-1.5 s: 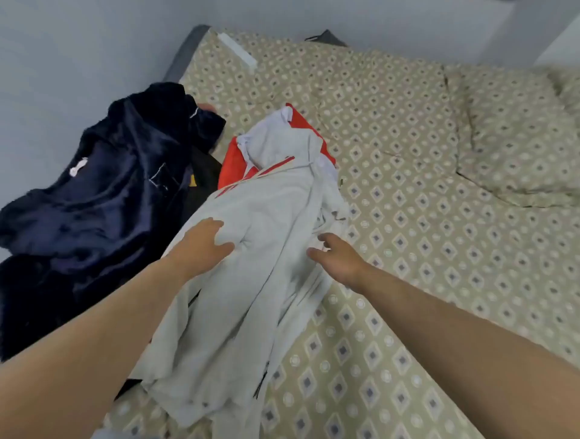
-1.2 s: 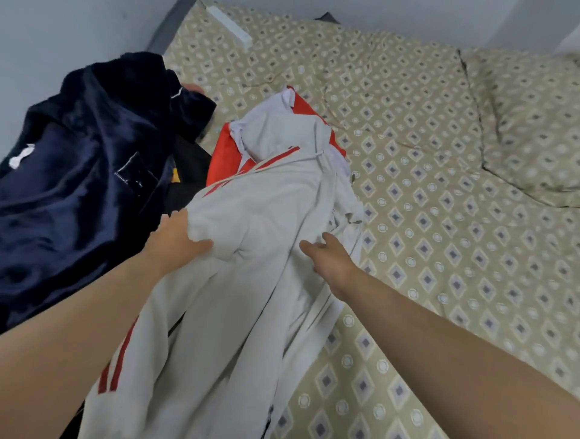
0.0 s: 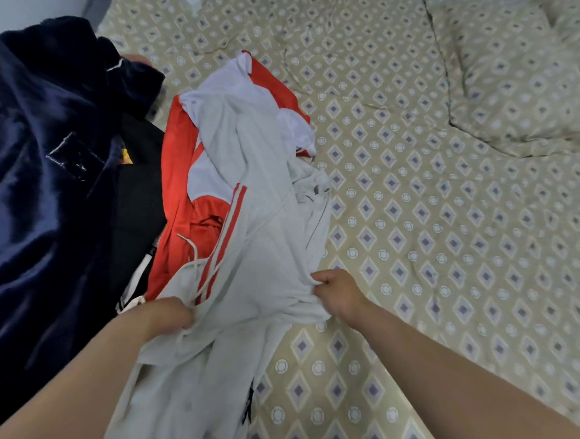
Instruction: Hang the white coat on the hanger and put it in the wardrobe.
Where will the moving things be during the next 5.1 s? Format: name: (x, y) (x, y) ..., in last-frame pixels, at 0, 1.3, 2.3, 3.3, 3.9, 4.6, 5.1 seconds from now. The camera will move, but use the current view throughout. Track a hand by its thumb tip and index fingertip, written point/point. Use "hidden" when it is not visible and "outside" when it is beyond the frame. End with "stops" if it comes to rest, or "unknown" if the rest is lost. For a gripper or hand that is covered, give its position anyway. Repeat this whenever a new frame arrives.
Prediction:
white hooded coat with red stripes: (240, 290) (253, 257) outside hidden hidden hidden hidden
left hand: (186, 323)/(185, 324) (290, 266)/(276, 258) (185, 258)/(192, 239) unknown
right hand: (319, 291)/(300, 285) (335, 222)/(326, 221) outside/(526, 300) unknown

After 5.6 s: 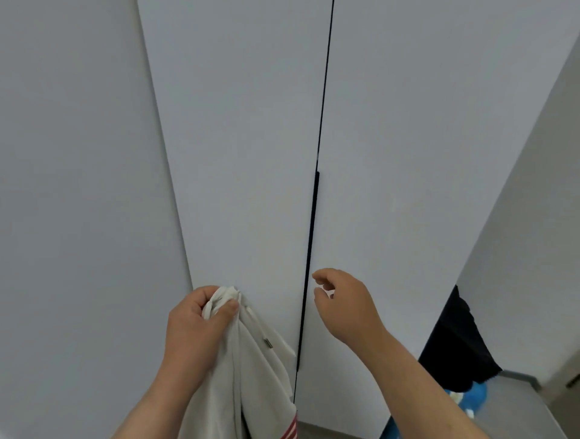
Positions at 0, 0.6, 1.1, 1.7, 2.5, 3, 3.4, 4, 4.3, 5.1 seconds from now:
white hooded coat with red stripes: (243, 371) (288, 288) (256, 288) (269, 346) outside outside outside (282, 347) (247, 303) (237, 328)
white wardrobe door with black handle: (412, 199) (402, 180) (413, 194) (417, 204) (520, 239) (559, 252) (547, 251) stops
left hand: (233, 303)/(234, 297) (274, 237)/(276, 235) (277, 238)/(274, 239) (290, 278)/(290, 274) (408, 358)/(408, 354) (456, 368)/(462, 368) (417, 338)/(422, 341) (280, 277)/(282, 281) (252, 254)/(253, 258) (235, 268)/(236, 270)
right hand: (318, 289)/(310, 275) (313, 217)/(315, 218) (316, 219)/(313, 223) (338, 267)/(344, 278) (530, 381)/(534, 400) outside outside (348, 263)/(349, 247) (305, 226)/(315, 210) (297, 228)/(303, 217)

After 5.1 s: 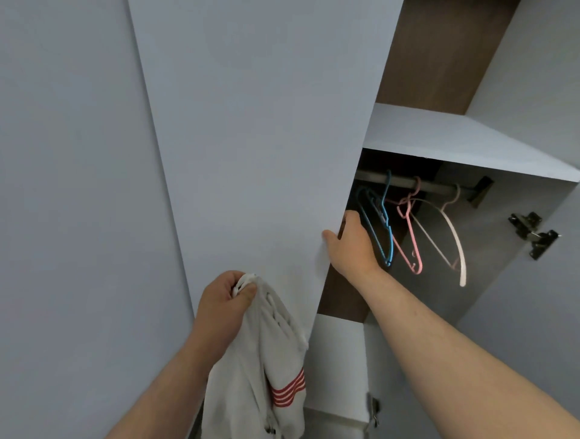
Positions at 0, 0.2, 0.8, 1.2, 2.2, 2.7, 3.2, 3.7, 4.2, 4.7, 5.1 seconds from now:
white hooded coat with red stripes: (256, 367) (260, 395) outside outside outside outside (290, 390) (282, 306) (254, 268) (270, 261) (276, 269)
plain white wardrobe door: (258, 181) (255, 182) (235, 176) (199, 182) (171, 168) (145, 248) stops
left hand: (250, 283)/(252, 288) (248, 306)/(250, 313) (149, 382)/(151, 399) outside outside (139, 411)/(140, 415) (274, 309)/(277, 312) (278, 251)/(281, 251) (269, 226)/(271, 222) (275, 222)/(276, 219) (284, 224)/(286, 220)
right hand: (326, 230)/(334, 217) (317, 246)/(326, 239) (242, 304)/(259, 307) (91, 348)/(96, 358) outside/(45, 316) (205, 375)/(209, 343) (336, 294)/(335, 280) (314, 242)/(319, 235) (306, 225)/(312, 235) (318, 223)/(316, 237) (323, 221)/(320, 230)

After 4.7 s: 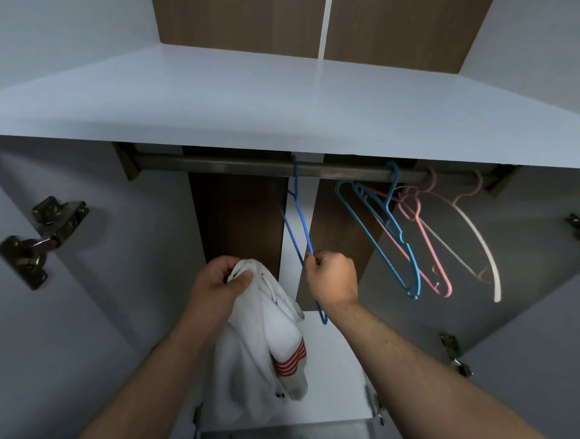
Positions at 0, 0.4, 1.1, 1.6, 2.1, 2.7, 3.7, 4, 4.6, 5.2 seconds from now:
white hooded coat with red stripes: (256, 344) (271, 363) outside outside hidden hidden hidden hidden hidden hidden
dark blue wire hanger: (302, 240) (307, 243) (382, 379) outside outside hidden hidden hidden hidden hidden
left hand: (250, 271)/(251, 270) (267, 277)/(270, 274) (351, 360)/(362, 364) outside outside unknown
right hand: (310, 253)/(311, 275) (321, 257)/(322, 275) (379, 365)/(350, 344) outside unknown

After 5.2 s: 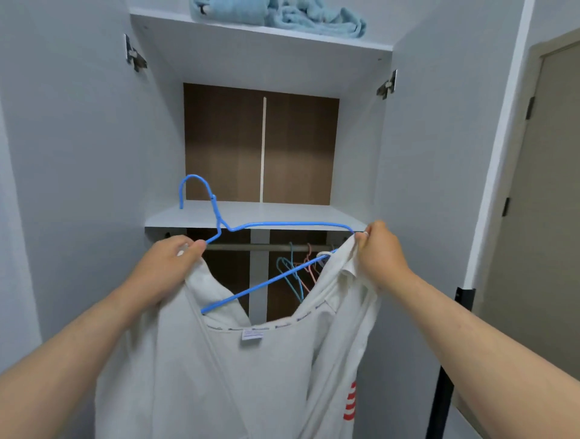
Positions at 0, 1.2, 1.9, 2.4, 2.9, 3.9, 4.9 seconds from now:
white hooded coat with red stripes: (245, 367) (263, 350) (261, 357) (271, 346) (260, 339) (271, 352) (263, 354)
dark blue wire hanger: (231, 258) (258, 267) (267, 269) (288, 274) (282, 248) (283, 271) (280, 283)
left hand: (202, 240)/(202, 254) (232, 237)/(216, 250) (212, 227)/(208, 235) (182, 207)/(179, 210) (208, 238)/(220, 226) (234, 257)/(224, 258) (237, 278)/(220, 275)
right hand: (362, 232)/(365, 240) (305, 226)/(292, 221) (295, 256)/(307, 267) (319, 263)/(330, 280) (316, 244)/(324, 262) (323, 295)/(325, 299) (311, 294)/(316, 298)

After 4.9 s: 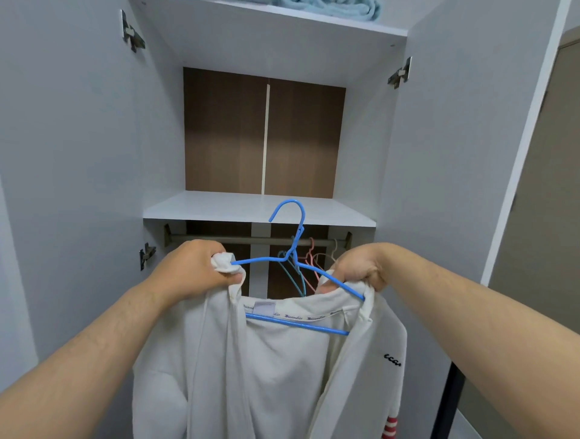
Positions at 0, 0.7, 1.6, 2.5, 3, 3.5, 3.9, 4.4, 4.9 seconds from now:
white hooded coat with red stripes: (270, 358) (277, 352) (278, 377) outside hidden hidden hidden hidden hidden
dark blue wire hanger: (288, 282) (286, 294) (298, 292) outside hidden hidden hidden hidden hidden
left hand: (242, 276)/(224, 273) (237, 305)/(230, 307) (267, 302)/(271, 280) (531, 374)/(473, 365) unknown
right hand: (320, 294)/(324, 298) (333, 205)/(332, 213) (357, 298)/(375, 312) outside unknown

